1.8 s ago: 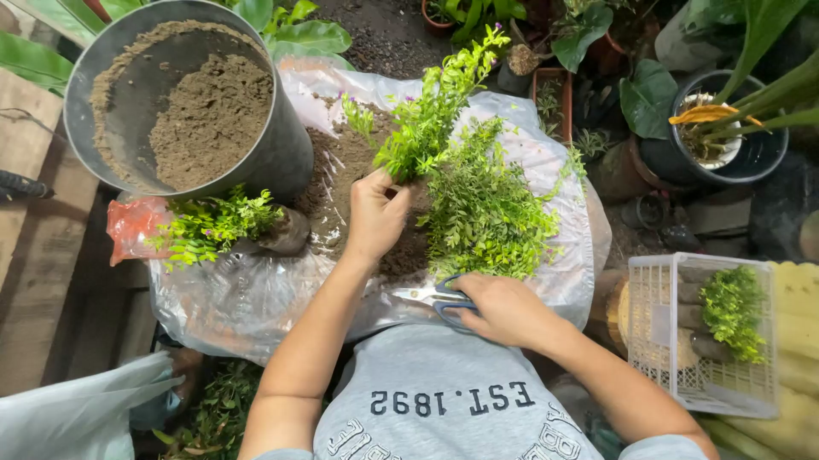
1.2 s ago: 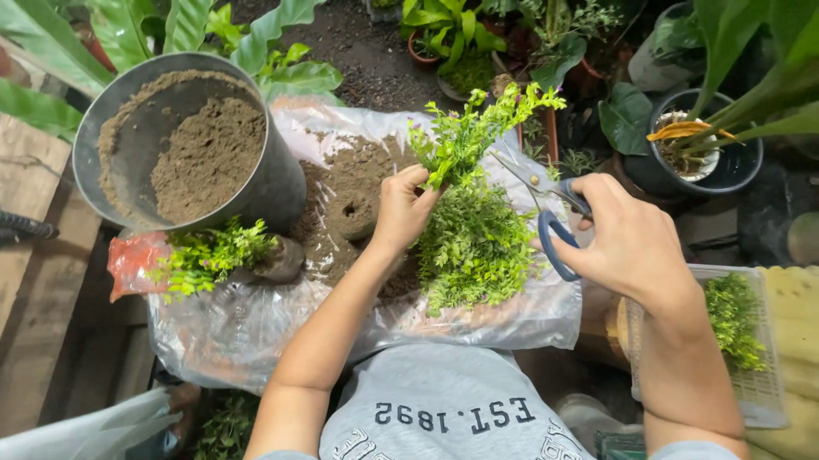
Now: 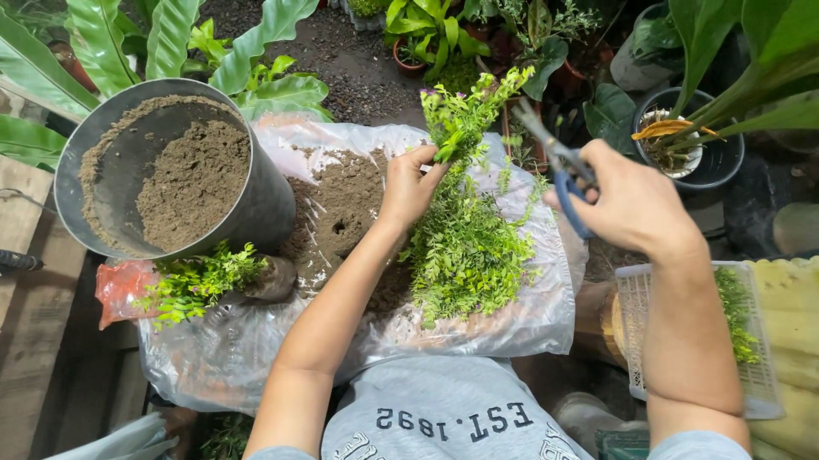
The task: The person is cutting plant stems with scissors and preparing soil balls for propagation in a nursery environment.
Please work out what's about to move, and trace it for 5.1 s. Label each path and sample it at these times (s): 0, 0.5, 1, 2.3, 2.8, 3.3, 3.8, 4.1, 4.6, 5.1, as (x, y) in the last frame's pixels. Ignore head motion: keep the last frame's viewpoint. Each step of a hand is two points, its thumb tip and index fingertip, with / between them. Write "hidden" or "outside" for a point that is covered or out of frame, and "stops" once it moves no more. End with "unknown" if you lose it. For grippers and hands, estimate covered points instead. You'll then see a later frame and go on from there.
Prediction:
blue-handled scissors: (557, 156) (554, 160) (566, 165) (539, 150) (542, 158) (536, 154) (562, 205) (480, 323) (450, 328) (450, 328)
bunch of leafy green cuttings: (465, 119) (472, 129) (465, 126) (476, 120) (477, 118) (486, 123) (461, 125) (411, 156) (386, 224) (384, 218)
left hand: (445, 162)/(446, 160) (451, 169)/(447, 164) (448, 164)/(452, 155) (464, 161)/(467, 150) (463, 160)/(462, 153) (464, 160)/(463, 155) (450, 164)/(445, 170) (410, 201)/(413, 195) (388, 265)/(387, 266) (348, 253)/(343, 245)
right hand: (546, 197)/(584, 174) (544, 196)/(577, 173) (556, 201)/(588, 181) (528, 197)/(576, 150) (533, 204)/(578, 155) (525, 201)/(567, 156) (559, 224)/(572, 203) (490, 333)/(496, 314) (404, 295)/(409, 265) (361, 245)/(360, 231)

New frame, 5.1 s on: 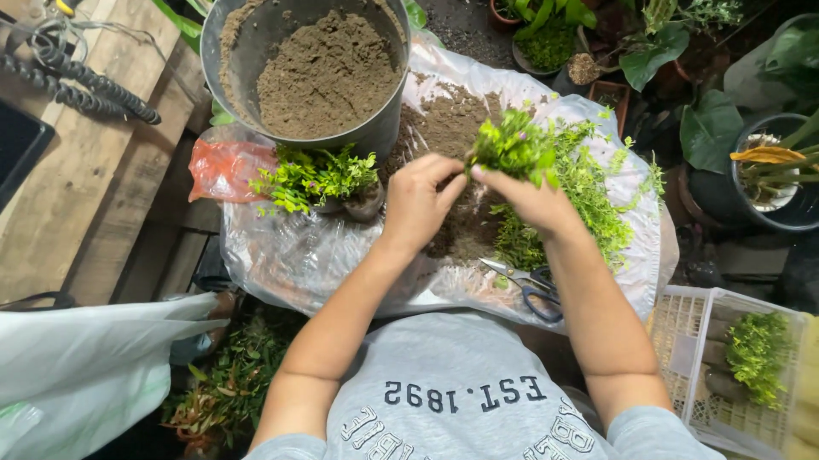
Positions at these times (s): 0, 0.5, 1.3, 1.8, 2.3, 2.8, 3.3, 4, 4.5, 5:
bunch of leafy green cuttings: (512, 149) (480, 126) (451, 141) (456, 149) (451, 154) (451, 160) (452, 161) (453, 159) (451, 149) (445, 149)
small soil-filled plastic bag: (447, 162) (450, 165) (444, 172) (457, 182) (454, 189) (457, 195) (450, 193) (456, 193) (455, 183) (451, 183)
left hand: (465, 177)/(461, 168) (450, 188)/(428, 143) (453, 186)/(432, 150) (443, 177)/(436, 159) (437, 180)/(433, 168) (440, 195)/(436, 181) (432, 181)/(437, 163) (435, 183)/(439, 165) (438, 178)/(440, 162) (433, 179)/(431, 177)
right hand: (477, 173)/(474, 159) (465, 148)/(467, 131) (449, 164)/(459, 144) (474, 181)/(477, 159) (474, 183)/(470, 161) (470, 182)/(465, 166) (459, 189)/(455, 167) (476, 181)/(471, 163) (463, 179)/(461, 153) (477, 174)/(464, 151)

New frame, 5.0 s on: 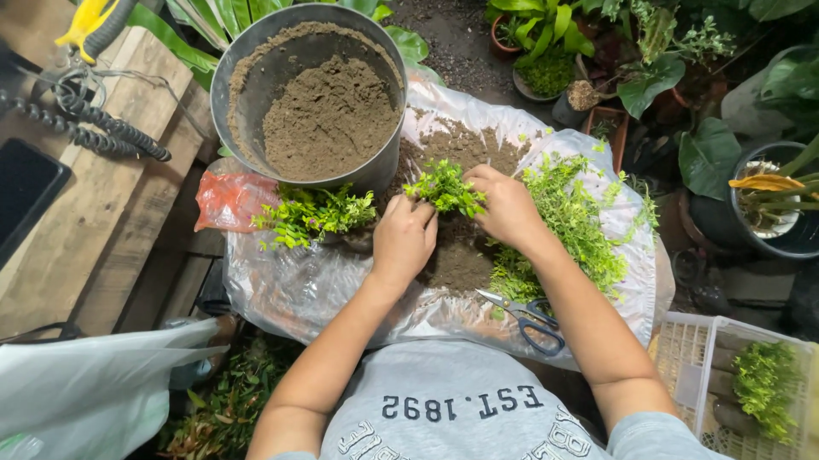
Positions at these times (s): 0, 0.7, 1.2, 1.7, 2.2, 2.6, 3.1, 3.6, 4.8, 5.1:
bunch of leafy green cuttings: (445, 188) (447, 188) (449, 181) (449, 181) (449, 187) (448, 181) (407, 264) (307, 254) (328, 244) (323, 234)
small soil-filled plastic bag: (452, 218) (451, 219) (449, 212) (450, 213) (454, 217) (442, 211) (398, 292) (314, 290) (333, 277) (327, 276)
leafy seedling in a soil bag: (352, 220) (352, 220) (352, 220) (352, 220) (352, 220) (352, 220) (352, 220) (352, 220) (354, 217) (358, 203)
leafy seedling in a soil bag: (297, 220) (297, 220) (297, 220) (297, 220) (297, 220) (297, 220) (297, 220) (297, 220) (297, 215) (284, 194)
left hand: (435, 217)/(432, 214) (431, 215)/(429, 213) (437, 228)/(423, 195) (438, 229)/(425, 189) (438, 243)/(434, 213) (357, 280)/(350, 266) (306, 289)/(273, 257) (324, 301)/(309, 256) (324, 298)/(278, 223) (327, 302)/(277, 215)
right hand: (476, 211)/(464, 189) (456, 211)/(458, 189) (456, 224)/(456, 193) (457, 227)/(453, 198) (460, 232)/(462, 187) (426, 231)/(437, 207) (378, 281)/(386, 254) (318, 291)/(322, 256) (367, 268)/(380, 225) (343, 274)/(370, 187)

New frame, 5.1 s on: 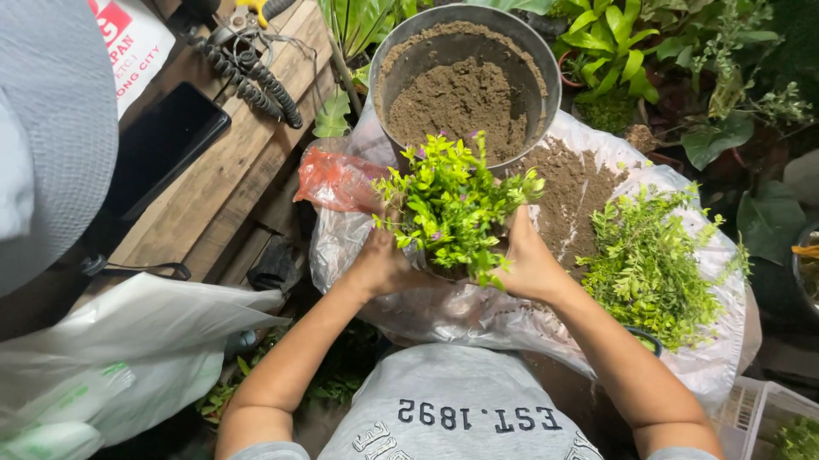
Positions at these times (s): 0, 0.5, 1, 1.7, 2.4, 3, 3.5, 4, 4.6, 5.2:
bunch of leafy green cuttings: (452, 224) (518, 176) (631, 139) (698, 126) (705, 164) (679, 187) (673, 233) (650, 261) (608, 271) (608, 271)
small soil-filled plastic bag: (448, 264) (532, 252) (770, 247) outside outside outside (810, 231) (781, 255) (692, 286) (693, 268)
leafy seedling in a soil bag: (496, 201) (647, 162) outside outside outside outside outside outside stops
leafy seedling in a soil bag: (429, 179) (539, 125) outside outside outside outside outside outside stops
left hand: (439, 290)/(407, 198) (540, 287)/(500, 147) (764, 286)/outside outside outside (817, 199)/outside (815, 216)/outside (789, 238)/(802, 243) (781, 248)/(785, 239) (783, 270)/(792, 259)
right hand: (469, 266)/(510, 187) (564, 270)/(606, 168) (774, 276)/outside outside outside (812, 208)/outside (785, 231)/(808, 256) (786, 253)/(812, 274) (708, 299)/(698, 293) (688, 269)/(682, 262)

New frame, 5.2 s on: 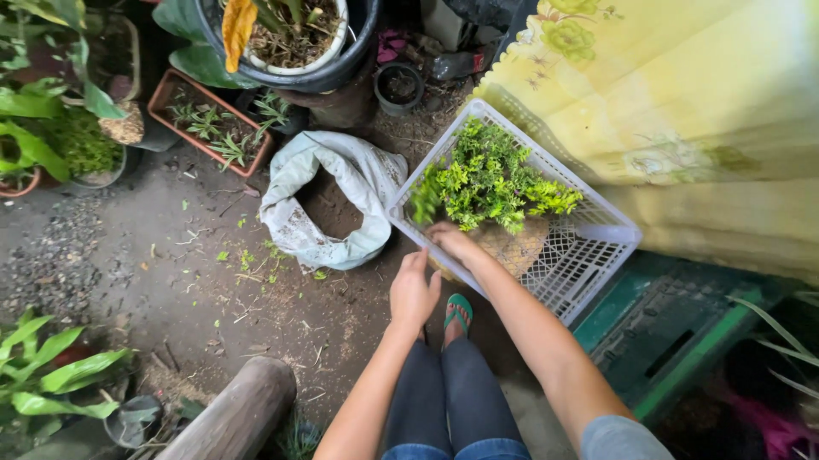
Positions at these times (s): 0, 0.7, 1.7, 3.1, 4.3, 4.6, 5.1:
left hand: (436, 274)/(426, 248) (357, 318)/(353, 277) outside outside outside outside outside
right hand: (433, 238)/(425, 233) (388, 274)/(398, 243) outside outside outside outside outside

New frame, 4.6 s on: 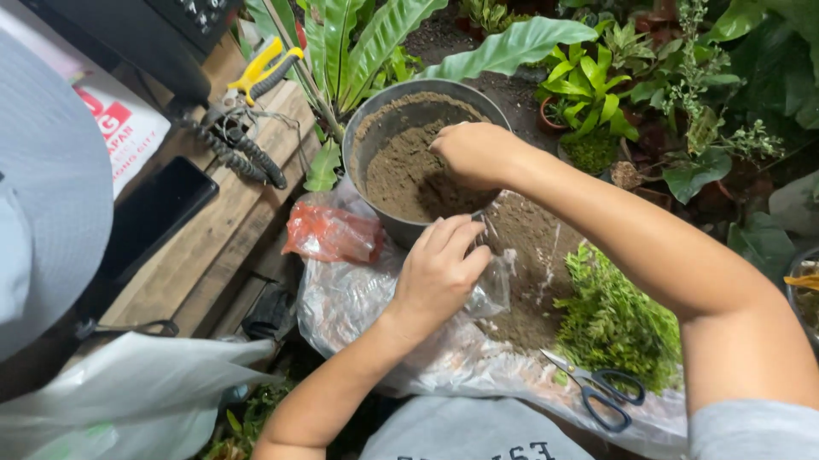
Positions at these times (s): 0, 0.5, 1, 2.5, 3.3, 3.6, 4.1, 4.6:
empty clear plastic bag: (490, 284) (475, 236) (475, 233) (480, 239) (524, 254) (515, 259) (550, 281) hidden
handful of brown soil: hidden hidden hidden (414, 194) (563, 211) (558, 253) (582, 252) (601, 268)
left hand: (482, 260)/(488, 245) (463, 214)/(454, 217) (460, 211)/(456, 215) (464, 223)/(459, 224) (501, 234)/(511, 228) (500, 246)/(510, 234) (557, 264)/(549, 261) (641, 175)/(660, 143)
right hand: (454, 162)/(439, 152) (430, 183)/(422, 140) (407, 207)/(411, 189) (400, 209)/(401, 194) (576, 178)/(549, 182) (569, 225)/(545, 228) (594, 223)/(564, 220) (609, 237)/(590, 236)

